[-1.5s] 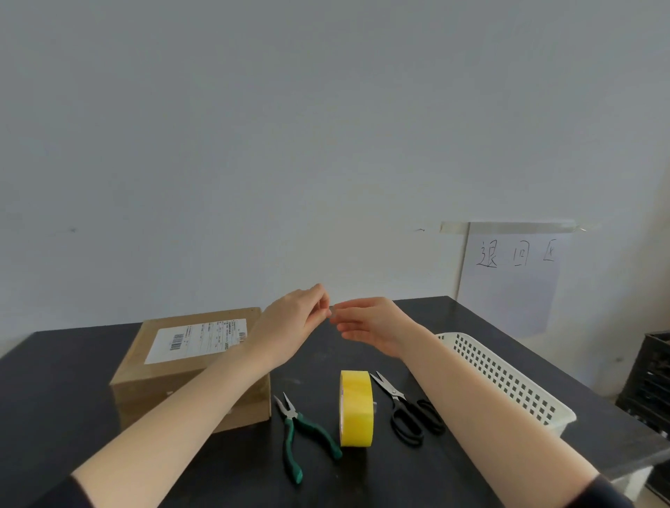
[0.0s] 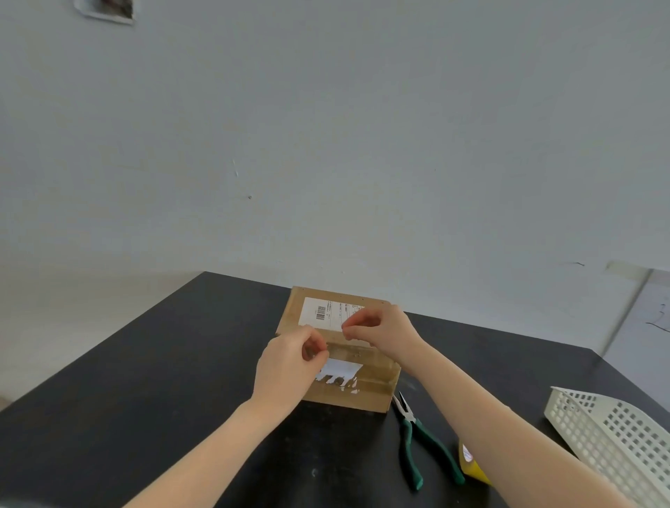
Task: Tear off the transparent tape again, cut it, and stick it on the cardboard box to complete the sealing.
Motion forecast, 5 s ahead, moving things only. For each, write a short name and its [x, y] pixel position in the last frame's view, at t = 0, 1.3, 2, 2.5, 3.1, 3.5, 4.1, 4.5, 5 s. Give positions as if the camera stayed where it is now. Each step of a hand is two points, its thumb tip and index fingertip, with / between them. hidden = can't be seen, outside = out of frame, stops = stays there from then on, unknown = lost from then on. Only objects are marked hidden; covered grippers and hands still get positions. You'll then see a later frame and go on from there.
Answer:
left hand: [327, 350]/[328, 348] [324, 355]/[309, 325] [331, 343]/[321, 330] [338, 331]/[322, 330] [324, 319]/[322, 317] [329, 319]/[324, 319] [333, 312]/[333, 310] [459, 391]/[451, 373] [515, 453]/[513, 428]
right hand: [343, 330]/[342, 327] [334, 351]/[336, 325] [330, 342]/[337, 333] [333, 332]/[341, 328] [341, 323]/[346, 327] [339, 320]/[346, 324] [383, 317]/[376, 314] [467, 332]/[461, 332] [500, 389]/[492, 389]

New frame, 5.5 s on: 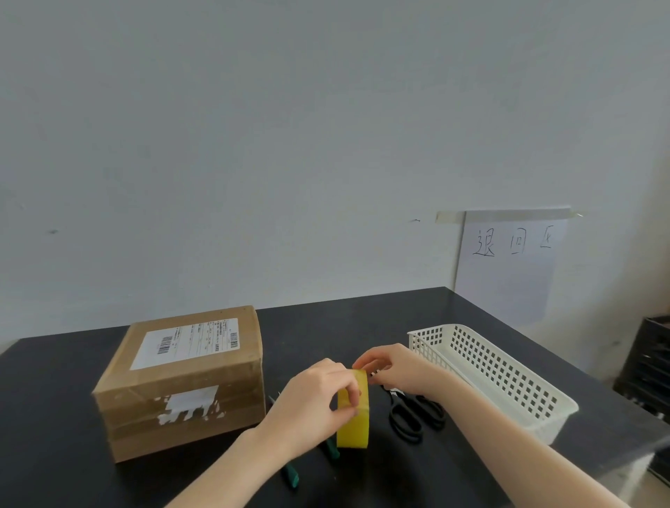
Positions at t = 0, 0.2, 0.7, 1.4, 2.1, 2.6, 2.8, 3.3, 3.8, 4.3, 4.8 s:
yellow tape roll: [353, 408] [352, 404] [351, 399] [352, 382] [354, 376] [353, 382] [354, 383] [359, 384] stops
black-handled scissors: [409, 406] [409, 406] [409, 406] [409, 406] [409, 406] [409, 406] [409, 406] [409, 406] [406, 399] [410, 336] [431, 343]
piece of transparent tape: hidden hidden hidden [354, 342] [350, 328] [348, 327] [352, 326] [357, 327] stops
left hand: [358, 405]/[355, 402] [359, 391]/[361, 386] [360, 372]/[362, 366] [357, 333]/[357, 332] [353, 315]/[353, 316] [349, 300]/[347, 302] [352, 299]/[351, 300] [360, 302]/[359, 302] [363, 305]/[362, 304] stops
right hand: [376, 379]/[355, 371] [369, 384]/[361, 366] [369, 405]/[360, 393] [348, 365]/[347, 374] [352, 359]/[351, 361] [357, 374]/[355, 371] [357, 375]/[356, 371] [384, 352]/[375, 373] [409, 411]/[417, 390] [416, 357]/[417, 320] [417, 366]/[420, 313]

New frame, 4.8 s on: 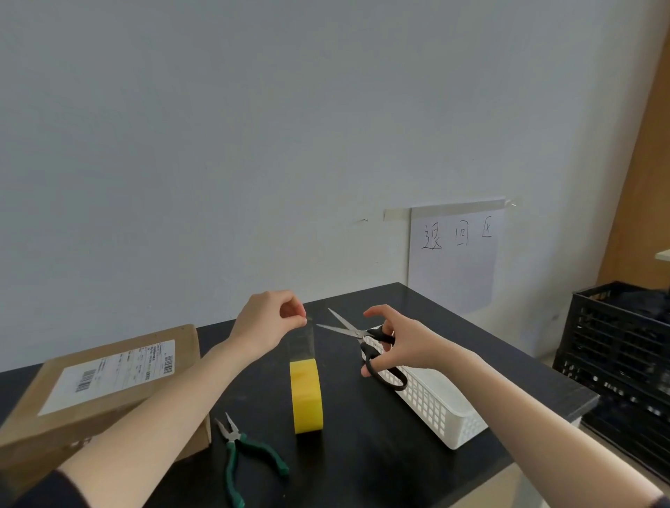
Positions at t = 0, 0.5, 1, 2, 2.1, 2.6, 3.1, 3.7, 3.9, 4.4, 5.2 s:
black-handled scissors: [372, 344] [358, 346] [346, 346] [341, 343] [339, 344] [328, 354] [337, 350] [336, 392] [337, 397] [341, 405] [341, 405]
piece of transparent tape: [301, 339] [301, 339] [302, 335] [305, 326] [304, 323] [281, 294] [268, 305] [244, 318] [238, 321] [217, 328] [164, 345]
left hand: [305, 317]/[303, 315] [306, 318]/[306, 315] [305, 320]/[304, 319] [306, 318]/[306, 317] [304, 317]/[304, 316] [279, 285]/[278, 287] [266, 299]/[262, 301] [240, 317]/[236, 318] [235, 322]/[231, 322] [215, 330]/[212, 329] [161, 349]/[156, 349]
right hand: [360, 368]/[363, 314] [354, 372]/[344, 311] [348, 367]/[334, 312] [338, 374]/[334, 317] [332, 375]/[330, 316] [322, 382]/[319, 323] [337, 356]/[350, 338] [340, 391]/[357, 379] [342, 397]/[356, 381] [343, 355]/[347, 354] [167, 330]/[172, 346]

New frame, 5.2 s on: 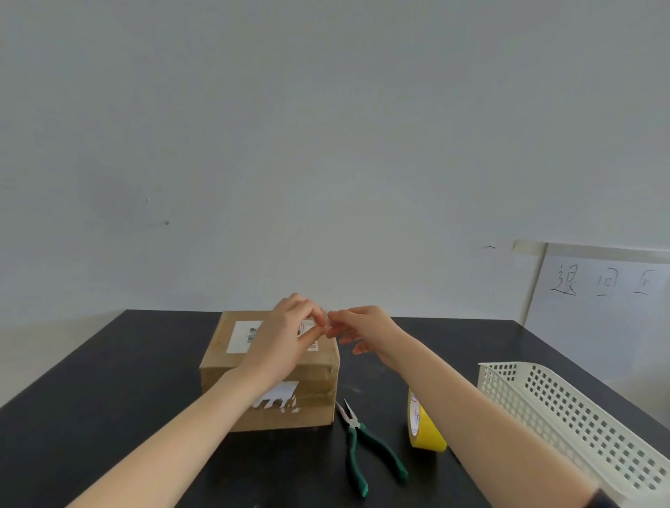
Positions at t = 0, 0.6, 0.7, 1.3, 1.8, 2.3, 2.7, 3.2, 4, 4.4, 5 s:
cardboard box with label: [272, 369] [272, 369] [272, 369] [269, 365] [261, 363] [259, 370] [259, 371] [253, 372] [271, 369] stops
piece of transparent tape: [326, 324] [304, 330] [303, 331] [305, 338] [292, 329] [292, 325] [301, 341] [298, 342] [299, 356] [291, 375] [296, 376]
left hand: [325, 327]/[322, 326] [237, 310]/[237, 300] [219, 319]/[214, 309] [223, 334]/[211, 353] [215, 344]/[199, 349] [224, 346]/[207, 351] [200, 354]/[230, 330] [215, 368]/[234, 336] [290, 388]/[269, 367] [284, 391]/[275, 355] [291, 377]/[268, 367]
right hand: [329, 312]/[327, 326] [312, 322]/[306, 328] [312, 324]/[305, 329] [308, 331]/[305, 338] [297, 324]/[296, 328] [295, 320]/[294, 325] [309, 333]/[306, 337] [308, 332]/[305, 336] [304, 345]/[304, 351] [299, 359]/[299, 360] [299, 361]/[298, 363]

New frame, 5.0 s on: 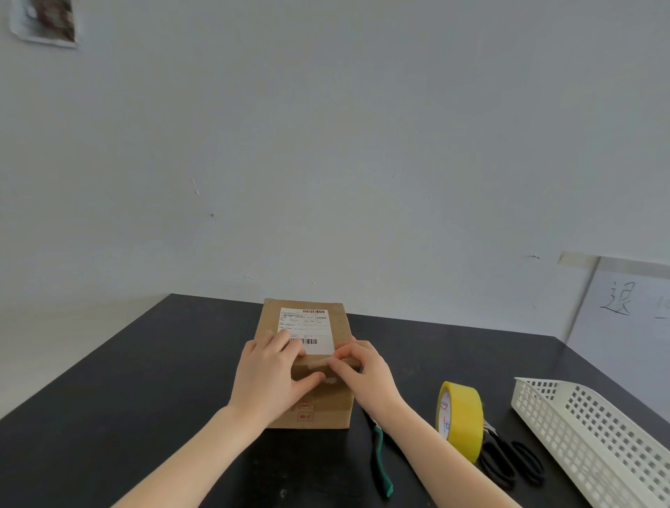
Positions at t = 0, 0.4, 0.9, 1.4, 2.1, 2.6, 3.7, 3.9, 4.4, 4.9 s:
left hand: [323, 371]/[301, 358] [320, 369]/[299, 359] [320, 369]/[300, 359] [319, 361]/[301, 358] [321, 346]/[310, 340] [312, 340]/[307, 337] [306, 342]/[305, 340] [308, 345]/[306, 344] [330, 351]/[329, 346] [376, 385]/[383, 370]
right hand: [331, 356]/[330, 357] [328, 358]/[330, 359] [323, 366]/[333, 359] [323, 361]/[335, 360] [325, 351]/[333, 343] [325, 340]/[332, 336] [322, 378]/[327, 347] [323, 376]/[328, 347] [390, 339]/[389, 337] [455, 380]/[477, 386]

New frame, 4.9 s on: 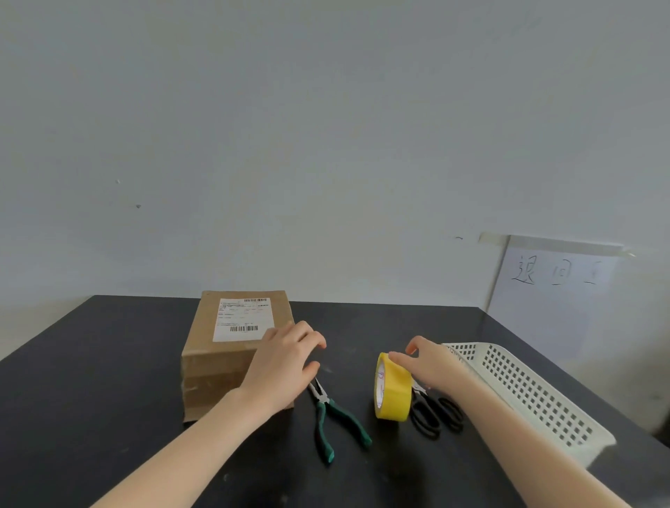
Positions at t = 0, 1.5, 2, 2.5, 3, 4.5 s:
cardboard box with label: [239, 352] [239, 352] [239, 352] [239, 352] [239, 352] [267, 353]
yellow tape roll: [393, 386] [379, 384] stops
left hand: [317, 363]/[324, 348] [302, 362]/[302, 348] [309, 365]/[304, 341] [301, 362]/[309, 332] [306, 360]/[310, 315] [244, 328]/[226, 309]
right hand: [389, 351]/[409, 354] [370, 399]/[367, 381] [333, 405]/[312, 392] [329, 404]/[313, 389] [326, 386]/[314, 372] [300, 330]/[302, 316]

